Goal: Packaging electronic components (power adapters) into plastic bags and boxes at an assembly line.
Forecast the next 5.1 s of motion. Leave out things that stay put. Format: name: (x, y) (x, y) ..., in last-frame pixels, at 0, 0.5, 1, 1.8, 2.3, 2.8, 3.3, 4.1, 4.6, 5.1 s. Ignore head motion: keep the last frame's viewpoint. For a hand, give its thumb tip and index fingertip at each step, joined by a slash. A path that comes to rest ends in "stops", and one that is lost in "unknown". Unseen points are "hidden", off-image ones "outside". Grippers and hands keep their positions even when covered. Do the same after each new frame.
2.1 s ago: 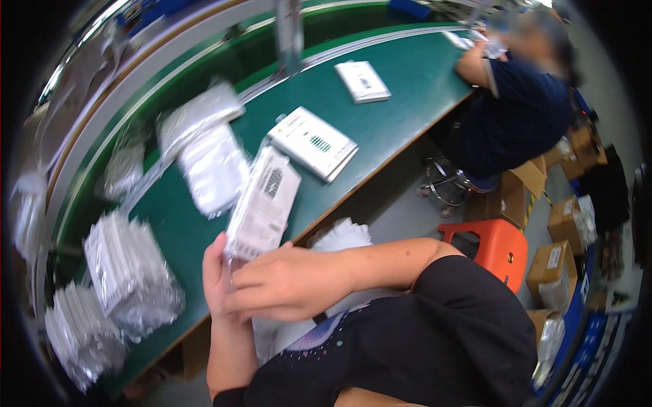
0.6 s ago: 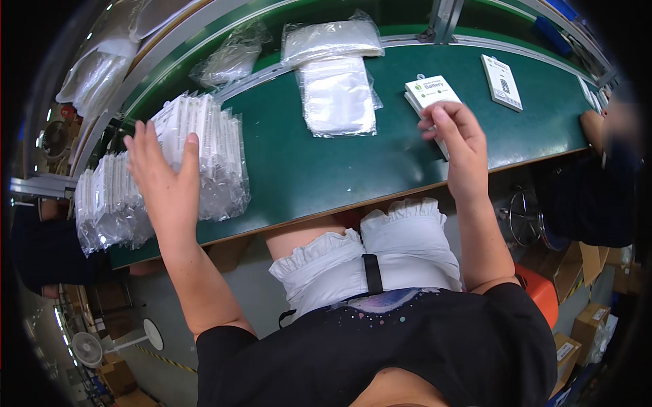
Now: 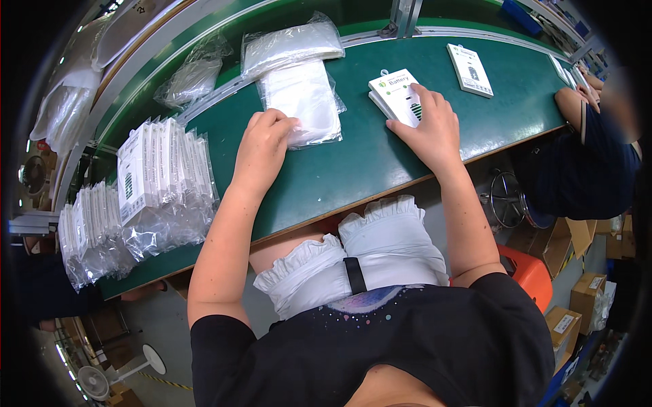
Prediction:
white battery box: (404, 100) (374, 142) (337, 171) (308, 167) (341, 127) (319, 172) (121, 169) (121, 179) stops
white battery box: hidden (415, 113) (415, 113) (415, 113) (415, 113) (415, 113) (403, 109) (421, 135) (337, 196) (339, 183)
clear plastic bag: (303, 105) (300, 104) (298, 107) (246, 107) (347, 144) (316, 180) (121, 175) (122, 185) stops
left hand: (286, 134)/(295, 121) (288, 130)/(290, 120) (280, 141)/(284, 135) (280, 146)/(284, 130) (321, 198)/(342, 181) (292, 207)/(294, 166) (136, 186)/(117, 171) (298, 151)/(303, 138) (298, 152)/(299, 143) (285, 147)/(287, 143)
right hand: (395, 123)/(417, 85) (379, 120)/(355, 121) (341, 154)/(323, 133) (319, 177)/(320, 158) (389, 158)/(391, 114) (349, 184)/(346, 156) (401, 118)/(406, 104) (437, 108)/(400, 111) (342, 174)/(321, 152) (340, 168)/(328, 150)

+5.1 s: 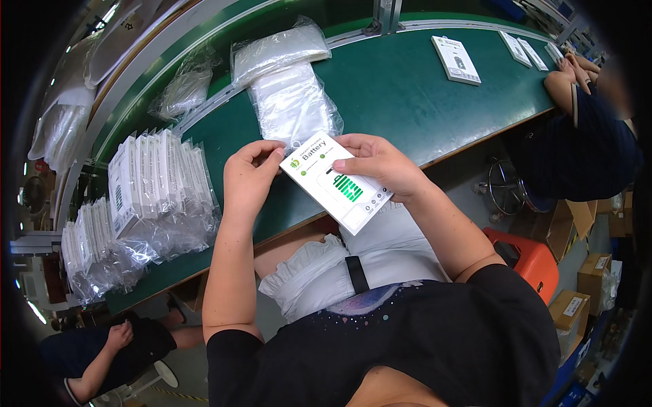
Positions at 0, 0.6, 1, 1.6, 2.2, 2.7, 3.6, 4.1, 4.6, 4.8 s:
white battery box: (336, 181) (334, 185) (334, 182) (298, 171) (401, 89) (384, 162) (123, 162) (120, 175) stops
white battery box: (456, 60) (456, 60) (456, 60) (456, 60) (456, 60) (456, 60) (456, 60) (439, 58) (391, 76) (407, 93)
clear plastic bag: (293, 112) (293, 110) (293, 109) (274, 133) (391, 103) (381, 167) (123, 167) (120, 182) stops
left hand: (281, 150)/(282, 146) (278, 150)/(281, 147) (276, 153)/(279, 144) (276, 155)/(277, 143) (341, 184)/(345, 159) (342, 175)/(336, 140) (129, 173)/(118, 163) (279, 187)/(276, 177) (331, 191)/(319, 187) (333, 181)/(321, 181)
right hand: (336, 167)/(323, 150) (333, 166)/(315, 152) (335, 166)/(315, 148) (309, 169)/(315, 166) (415, 105)/(406, 91) (391, 140)/(388, 120) (427, 103)/(425, 98) (423, 75)/(444, 64) (385, 90)/(408, 68) (413, 84)/(403, 79)

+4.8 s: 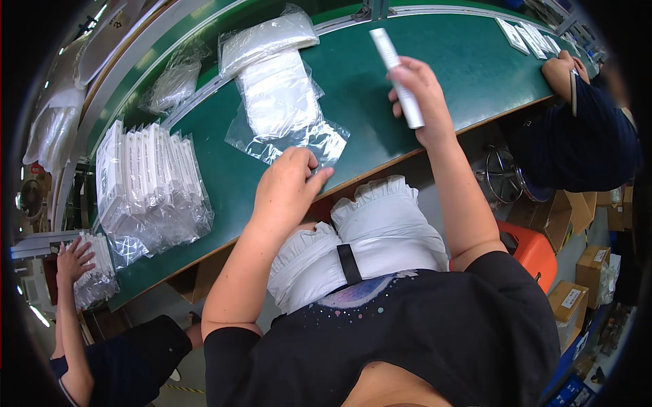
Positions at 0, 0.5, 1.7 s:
white battery box: (397, 78) (348, 214) (291, 189)
clear plastic bag: (290, 140) (278, 138) (268, 116)
left hand: (321, 170)/(309, 170) (302, 177)/(297, 169) (268, 153)/(283, 143)
right hand: (403, 69)/(394, 64) (348, 185)/(322, 173) (322, 189)/(321, 171)

